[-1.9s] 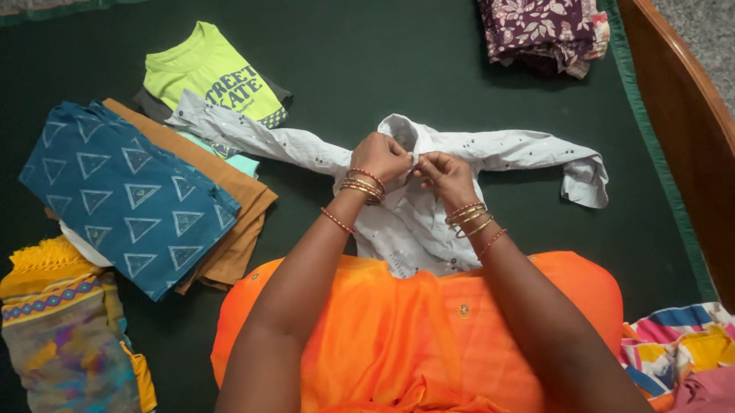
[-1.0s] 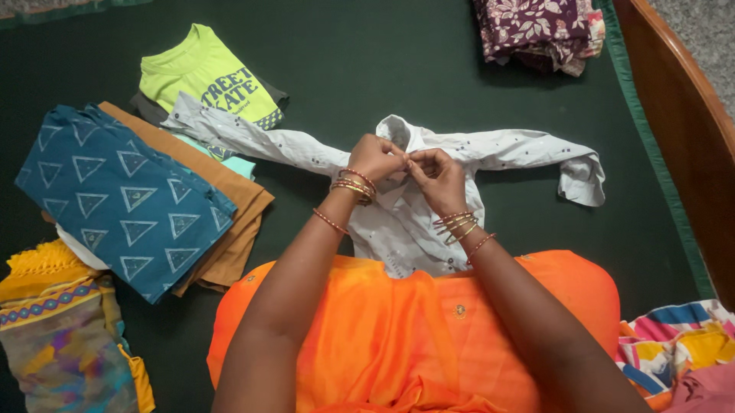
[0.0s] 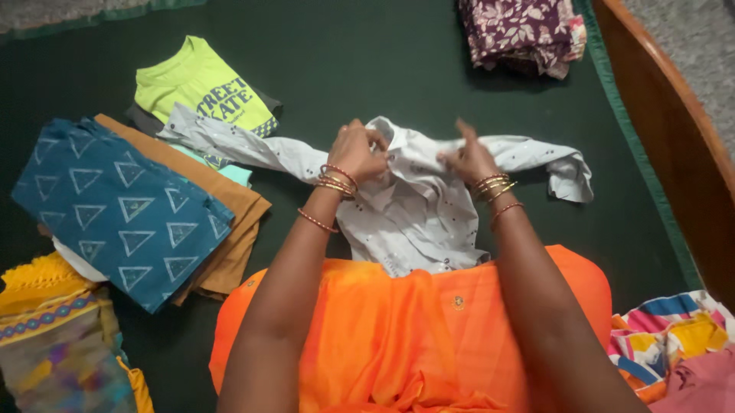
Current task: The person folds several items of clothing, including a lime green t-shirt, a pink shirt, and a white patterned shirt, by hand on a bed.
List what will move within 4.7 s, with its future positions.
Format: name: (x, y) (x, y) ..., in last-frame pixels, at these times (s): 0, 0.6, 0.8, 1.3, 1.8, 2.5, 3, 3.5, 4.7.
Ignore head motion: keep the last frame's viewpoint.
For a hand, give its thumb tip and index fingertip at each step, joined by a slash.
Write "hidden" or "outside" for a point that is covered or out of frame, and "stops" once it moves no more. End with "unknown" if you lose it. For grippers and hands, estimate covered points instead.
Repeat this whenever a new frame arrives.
white patterned long-sleeve shirt: (409, 204) (406, 203) (401, 197) (415, 100) (419, 98) (421, 160) (412, 156) (419, 158) (411, 164)
left hand: (385, 155)/(384, 150) (352, 133)/(339, 113) (326, 163)/(310, 150) (312, 107)/(280, 89) (394, 178)/(393, 161) (370, 213)/(353, 207) (370, 185)/(361, 171) (404, 195)/(389, 188) (396, 236)/(396, 222)
right hand: (441, 155)/(455, 135) (437, 172)/(442, 159) (440, 153)/(451, 147) (457, 96)/(474, 68) (469, 170)/(492, 147) (523, 198)/(530, 197) (443, 189)/(449, 177) (459, 216)/(454, 206) (477, 184)/(493, 169)

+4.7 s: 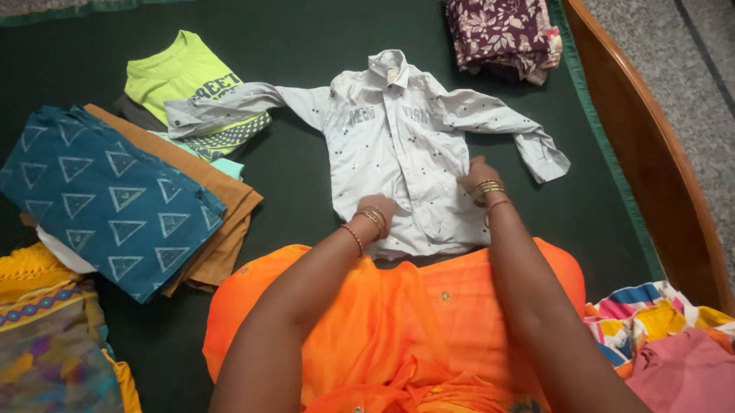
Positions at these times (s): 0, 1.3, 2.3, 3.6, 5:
left hand: (383, 228)/(384, 215) (406, 204)/(388, 207) (408, 189)/(405, 189) (410, 181)/(405, 183) (402, 175)/(403, 179)
right hand: (462, 180)/(477, 167) (417, 176)/(424, 174) (422, 191)/(425, 197) (418, 176)/(417, 178) (405, 180)/(407, 178)

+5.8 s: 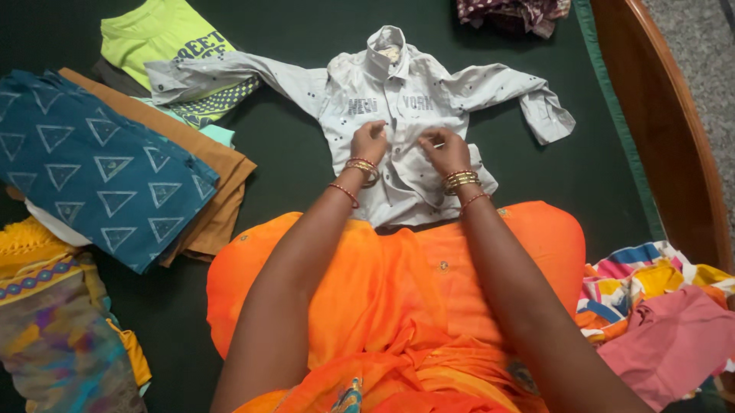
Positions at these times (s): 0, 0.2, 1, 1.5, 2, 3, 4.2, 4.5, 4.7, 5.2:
left hand: (389, 127)/(387, 121) (397, 168)/(387, 162) (373, 207)/(366, 200) (401, 178)/(385, 170) (393, 186)/(387, 177) (407, 172)/(405, 173) (404, 165)/(402, 166) stops
right hand: (416, 143)/(423, 137) (403, 175)/(413, 151) (427, 158)/(431, 151) (430, 161)/(431, 157) (429, 166)/(429, 163) (420, 169)/(419, 167) (415, 169)/(409, 169) stops

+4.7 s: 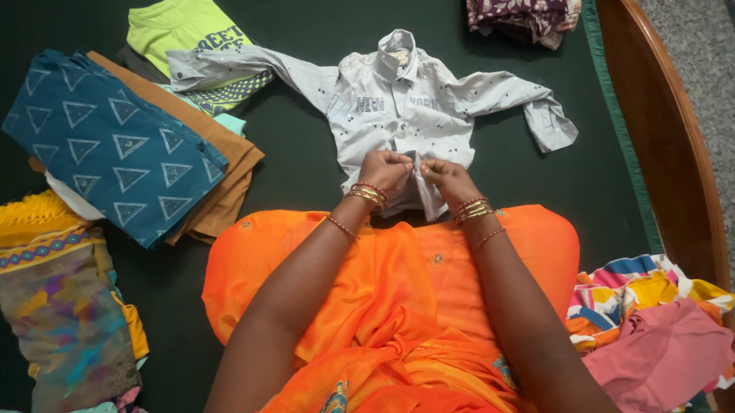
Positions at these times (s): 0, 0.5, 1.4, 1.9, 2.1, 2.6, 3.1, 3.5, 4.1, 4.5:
right hand: (423, 170)/(416, 169) (423, 169)/(417, 166) (423, 170)/(418, 165) (415, 169)/(417, 168) (412, 167)/(418, 166) (408, 165)/(415, 161) (408, 165)/(410, 163) (409, 168)/(413, 165) (415, 158)/(409, 160) (419, 154)/(409, 154)

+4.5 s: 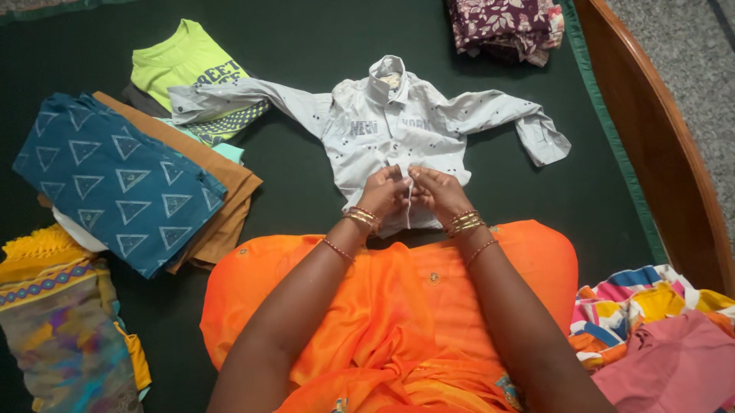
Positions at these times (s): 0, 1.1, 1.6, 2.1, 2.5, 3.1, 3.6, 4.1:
white patterned long-sleeve shirt: (394, 147) (392, 169) (406, 185) (406, 188) (400, 188) (407, 187) (407, 177) (391, 181)
left hand: (406, 179)/(405, 172) (376, 128)/(364, 127) (378, 146)/(386, 138) (376, 132)/(379, 136) (363, 130)/(375, 125) (381, 145)/(379, 132) (371, 150)/(372, 132) (354, 153)/(362, 136)
right hand: (416, 173)/(407, 173) (396, 120)/(403, 111) (442, 143)/(431, 139) (441, 128)/(424, 130) (440, 135)/(422, 130) (434, 135)/(426, 121) (445, 145)/(436, 122) (421, 159)/(410, 132)

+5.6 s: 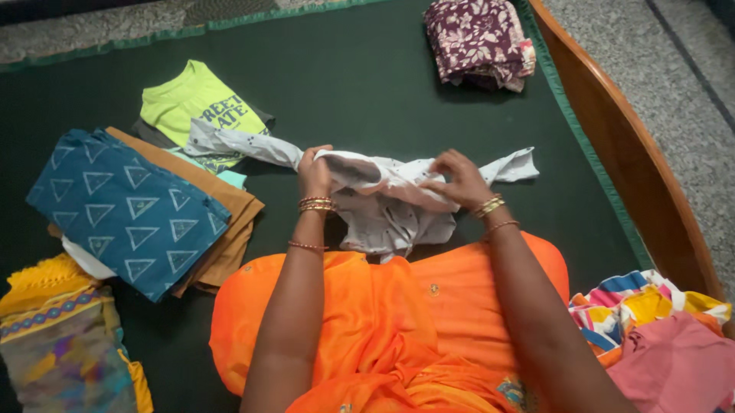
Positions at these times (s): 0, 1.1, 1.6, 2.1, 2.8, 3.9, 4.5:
white patterned long-sleeve shirt: (393, 201) (408, 196) (398, 182) outside (403, 115) outside (339, 109)
left hand: (320, 158)/(328, 150) (370, 173)/(366, 160) (345, 134)/(348, 125) (249, 26)/(250, 8) (267, 75)/(273, 105) unknown
right hand: (423, 186)/(433, 172) (464, 178)/(457, 179) (500, 160)/(488, 149) outside (553, 78)/(536, 72) outside (451, 144)/(452, 141)

